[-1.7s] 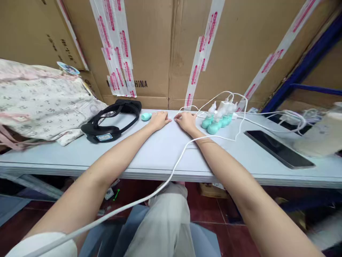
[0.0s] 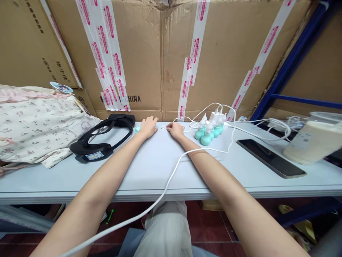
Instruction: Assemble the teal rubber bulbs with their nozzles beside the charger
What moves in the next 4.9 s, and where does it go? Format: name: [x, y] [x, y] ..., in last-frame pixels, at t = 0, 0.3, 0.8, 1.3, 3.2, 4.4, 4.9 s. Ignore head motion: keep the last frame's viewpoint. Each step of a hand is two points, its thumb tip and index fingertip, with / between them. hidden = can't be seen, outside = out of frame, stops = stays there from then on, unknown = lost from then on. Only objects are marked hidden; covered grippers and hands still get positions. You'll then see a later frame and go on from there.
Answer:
teal rubber bulb: [137, 129] [144, 126] [156, 120] [157, 121] [146, 127] stops
small white nozzle: [162, 128] [162, 128] hidden hidden [173, 116] [166, 121] [168, 121]
left hand: [158, 129]/[158, 121] [151, 132]/[146, 126] [158, 122]/[156, 120] [160, 123]/[158, 123] [163, 124]/[163, 124] [166, 127]/[166, 122] [166, 127]/[168, 123]
right hand: [167, 129]/[166, 128] [168, 129]/[167, 127] [166, 122]/[166, 113] [163, 123]/[161, 119] [174, 112]/[175, 112] [168, 115]/[168, 116] [169, 114]/[168, 115]

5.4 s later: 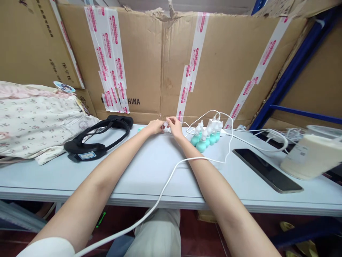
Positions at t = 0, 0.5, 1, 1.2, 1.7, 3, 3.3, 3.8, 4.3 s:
small white nozzle: [166, 124] [165, 125] [165, 125] [163, 127] [158, 126] [159, 128] stops
left hand: [163, 132]/[164, 127] [162, 133]/[163, 129] [164, 130]/[163, 124] [163, 128]/[164, 126] [159, 126]/[158, 128] [159, 131]/[162, 131] stops
right hand: [166, 118]/[166, 119] [165, 119]/[165, 121] [165, 119]/[166, 120] [162, 121]/[165, 123] [160, 124]/[156, 121] [162, 129]/[161, 131] stops

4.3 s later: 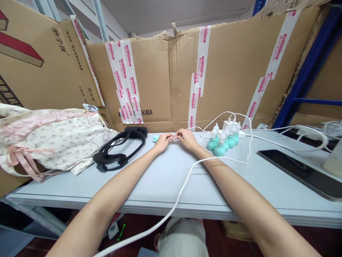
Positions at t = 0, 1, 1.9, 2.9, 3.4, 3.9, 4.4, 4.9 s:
small white nozzle: [175, 136] [173, 135] [175, 135] [174, 134] [176, 133] [167, 139] [171, 137] [174, 134]
left hand: [173, 137]/[176, 138] [172, 136]/[175, 137] [173, 136]/[176, 137] [172, 134]/[174, 134] [166, 135]/[166, 135] [169, 140]/[165, 138] [168, 136]/[165, 134] [168, 139]/[166, 136]
right hand: [176, 136]/[175, 138] [175, 135]/[175, 136] [177, 135]/[175, 137] [175, 132]/[174, 134] [176, 133]/[176, 135] [169, 139]/[169, 139] [173, 133]/[175, 131] [178, 135]/[174, 131]

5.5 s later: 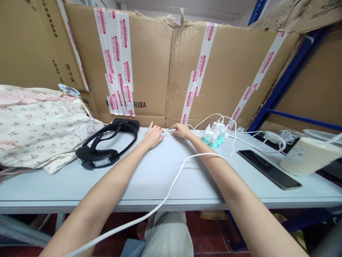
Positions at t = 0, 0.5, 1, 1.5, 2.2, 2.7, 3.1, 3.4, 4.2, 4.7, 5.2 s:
teal rubber bulb: hidden hidden hidden hidden [189, 137] [174, 138] [160, 142] [155, 147] [143, 144] stops
clear plastic cap: hidden hidden hidden hidden [192, 125] [178, 125] [171, 132] [174, 127] [173, 131] hidden hidden
left hand: [164, 136]/[164, 133] [168, 139]/[169, 134] [164, 135]/[164, 131] [164, 135]/[164, 133] [171, 131]/[170, 126] [178, 132]/[175, 134] [168, 138]/[165, 139] [163, 143]/[157, 143] [160, 137]/[156, 129] [172, 135]/[172, 132] [161, 140]/[157, 133]
right hand: [173, 133]/[169, 131] [172, 135]/[172, 135] [175, 128]/[175, 128] [200, 119]/[205, 120] [190, 123]/[193, 123] [176, 121]/[177, 123] [170, 133]/[171, 130] [170, 129]/[172, 128] [170, 130]/[170, 132] [171, 130]/[168, 133] [179, 132]/[181, 130]

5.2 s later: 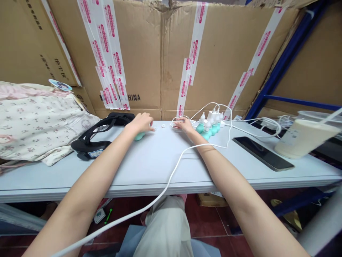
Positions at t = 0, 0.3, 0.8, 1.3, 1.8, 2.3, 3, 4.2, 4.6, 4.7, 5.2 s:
teal rubber bulb: [139, 136] [138, 136] [144, 130] [151, 129] [154, 134] [154, 133] [157, 132] [158, 132] [157, 128] [154, 124] [150, 127]
left hand: [156, 130]/[152, 124] [148, 137]/[142, 132] [151, 128]/[150, 131] [159, 125]/[160, 130] [166, 131]/[159, 135] [161, 135]/[159, 137] [160, 138]/[162, 135] [161, 137]/[161, 137] [162, 133]/[161, 133] [161, 128]/[159, 129] [157, 126]/[156, 126]
right hand: [174, 122]/[176, 120] [174, 126]/[172, 127] [172, 129]/[169, 128] [171, 125]/[170, 122] [165, 128]/[163, 127] [164, 130]/[163, 130] [165, 130]/[163, 131] [163, 126]/[165, 129] [174, 112]/[174, 117] [175, 115]/[177, 117] [170, 129]/[169, 128]

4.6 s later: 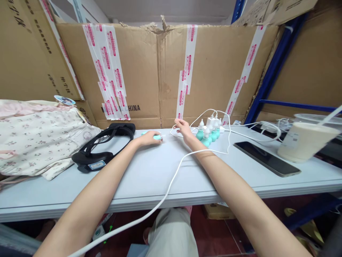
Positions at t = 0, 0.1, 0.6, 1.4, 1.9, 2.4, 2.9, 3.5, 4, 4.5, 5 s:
teal rubber bulb: [157, 137] [154, 133] [150, 136] [158, 134] [160, 131] [154, 130] [152, 134] [153, 140] [153, 141] [157, 139] [156, 140]
clear plastic cap: hidden hidden hidden hidden hidden hidden [185, 158] [175, 155] [164, 138] stops
left hand: [162, 142]/[161, 141] [161, 137]/[159, 137] [157, 134]/[156, 135] [163, 136]/[162, 134] [165, 132]/[160, 136] [157, 130]/[153, 131] [155, 134]/[152, 133] [159, 140]/[156, 136] [158, 145]/[151, 144] [166, 142]/[155, 140] [163, 145]/[152, 143]
right hand: [173, 121]/[173, 125] [175, 123]/[176, 125] [170, 137]/[169, 137] [166, 134]/[163, 129] [166, 131]/[169, 130] [166, 125]/[172, 130] [187, 156]/[177, 145] [180, 160]/[172, 153] [166, 141]/[163, 135] [165, 141]/[163, 137] [164, 129]/[164, 125]

